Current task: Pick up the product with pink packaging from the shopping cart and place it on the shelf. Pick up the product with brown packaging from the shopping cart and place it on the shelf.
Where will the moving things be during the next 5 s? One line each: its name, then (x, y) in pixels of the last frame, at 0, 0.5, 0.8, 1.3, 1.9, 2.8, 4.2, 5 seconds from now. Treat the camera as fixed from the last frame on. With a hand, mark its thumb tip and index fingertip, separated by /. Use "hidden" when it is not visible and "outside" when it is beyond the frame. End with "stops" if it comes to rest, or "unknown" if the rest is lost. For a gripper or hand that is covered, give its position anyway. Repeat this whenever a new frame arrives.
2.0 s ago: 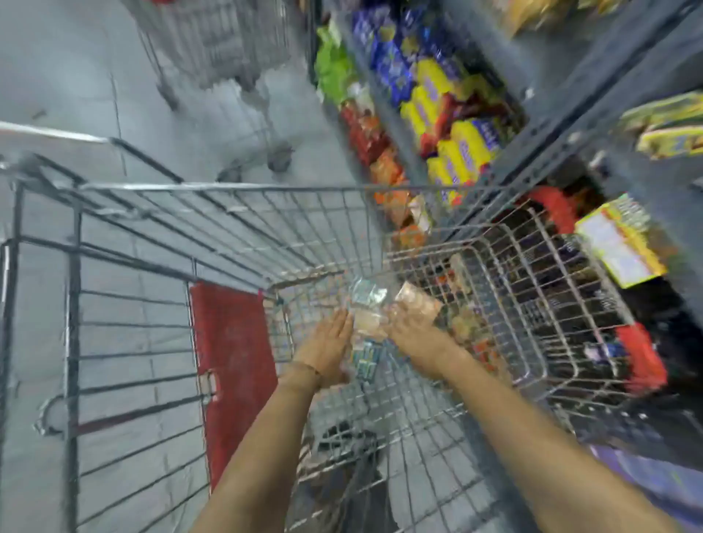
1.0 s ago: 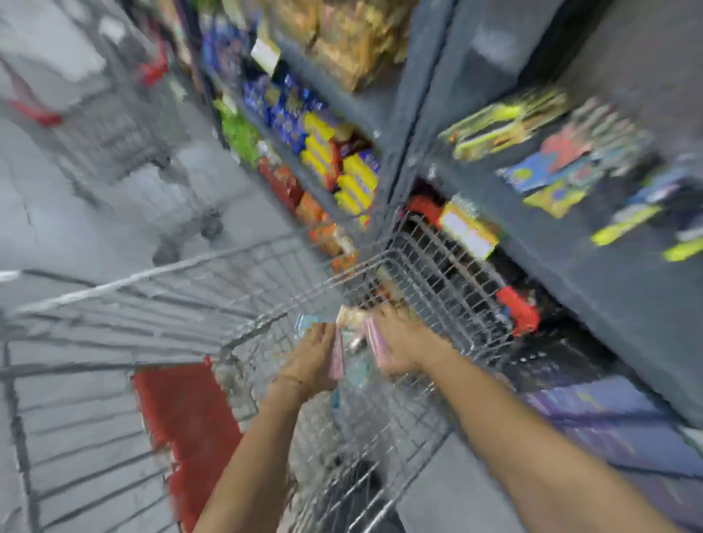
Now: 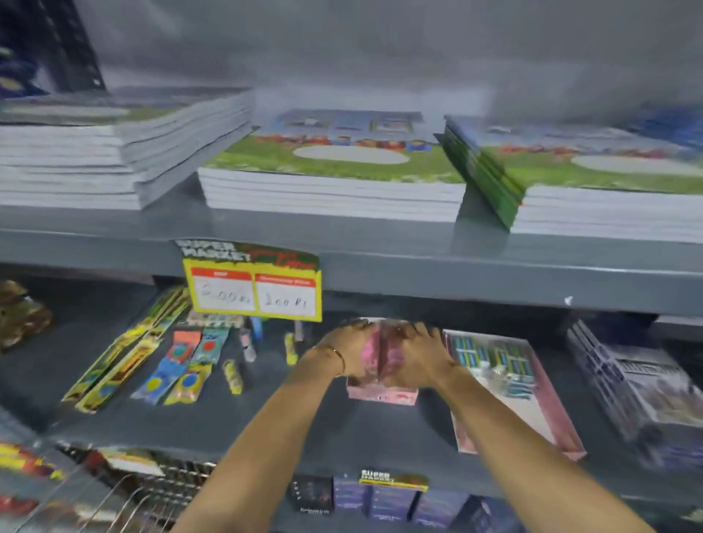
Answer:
pink eraser pack: (370, 352) (368, 355) (364, 367) stops
pink eraser pack: (392, 352) (393, 355) hidden hidden hidden (395, 372) stops
brown biscuit-print pack: outside outside outside outside outside outside (370, 344) hidden
brown biscuit-print pack: outside outside outside outside outside outside (392, 344) hidden
left hand: (371, 373)/(381, 320) (354, 360)/(371, 345) (347, 372)/(336, 325) outside outside outside (361, 366)/(369, 316) outside
right hand: (376, 381)/(393, 334) (390, 376)/(398, 358) (369, 366)/(365, 329) outside outside outside/(116, 512) (398, 360)/(385, 324) outside

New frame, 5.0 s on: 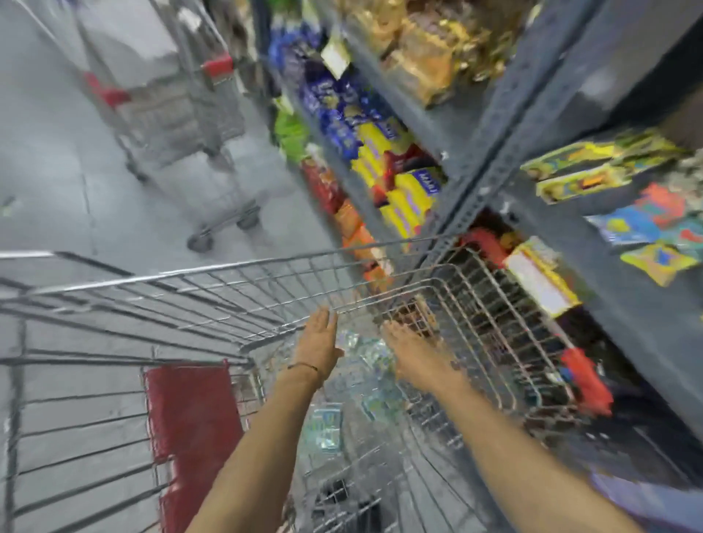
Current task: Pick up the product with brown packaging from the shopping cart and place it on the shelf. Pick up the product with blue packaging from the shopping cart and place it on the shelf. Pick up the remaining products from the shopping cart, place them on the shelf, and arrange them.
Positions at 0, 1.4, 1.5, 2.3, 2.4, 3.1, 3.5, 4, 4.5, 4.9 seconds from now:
blue striped eraser pack: (349, 344) (424, 344) (480, 345) outside outside outside hidden hidden hidden hidden
blue striped eraser pack: (378, 355) (476, 361) (545, 374) outside outside outside hidden hidden hidden hidden
blue striped eraser pack: (326, 429) (326, 429) (326, 429) (326, 429) (326, 429) (326, 429) (326, 429) (326, 429) (333, 424) (409, 377)
blue striped eraser pack: (382, 404) (382, 404) (382, 404) (382, 404) (382, 404) (382, 404) (382, 404) (382, 404) (372, 404) (435, 375)
left hand: (339, 345)/(331, 306) (422, 379)/(429, 318) (488, 386)/(494, 318) outside outside outside (651, 382)/(644, 305) (346, 428)/(325, 374) (325, 440)/(330, 393) (404, 400)/(406, 342)
right hand: (397, 356)/(382, 319) (484, 385)/(486, 333) (553, 407)/(563, 340) outside outside outside outside (378, 408)/(391, 394) (373, 417)/(388, 380) (436, 392)/(435, 334)

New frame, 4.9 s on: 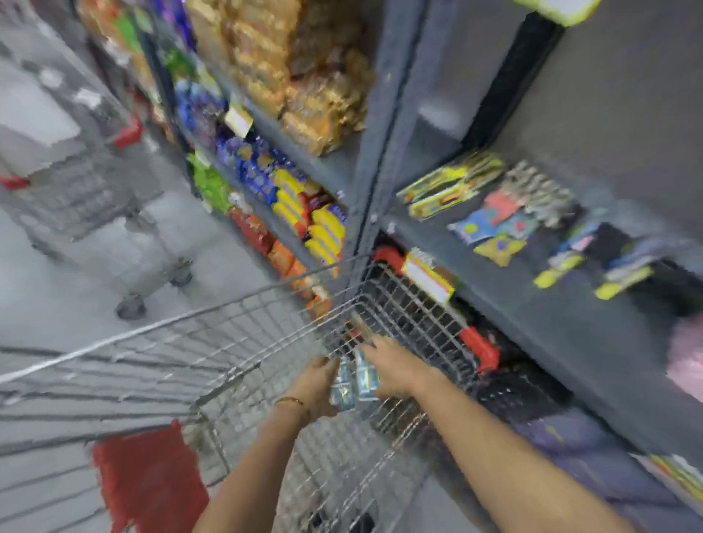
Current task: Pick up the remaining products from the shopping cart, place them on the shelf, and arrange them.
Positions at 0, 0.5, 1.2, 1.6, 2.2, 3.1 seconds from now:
blue striped eraser pack: (343, 385) outside outside outside outside outside
blue striped eraser pack: (366, 377) outside outside outside outside outside
left hand: (344, 406)/(339, 356) (670, 404)/outside outside outside outside outside
right hand: (368, 391)/(360, 343) outside outside outside outside outside

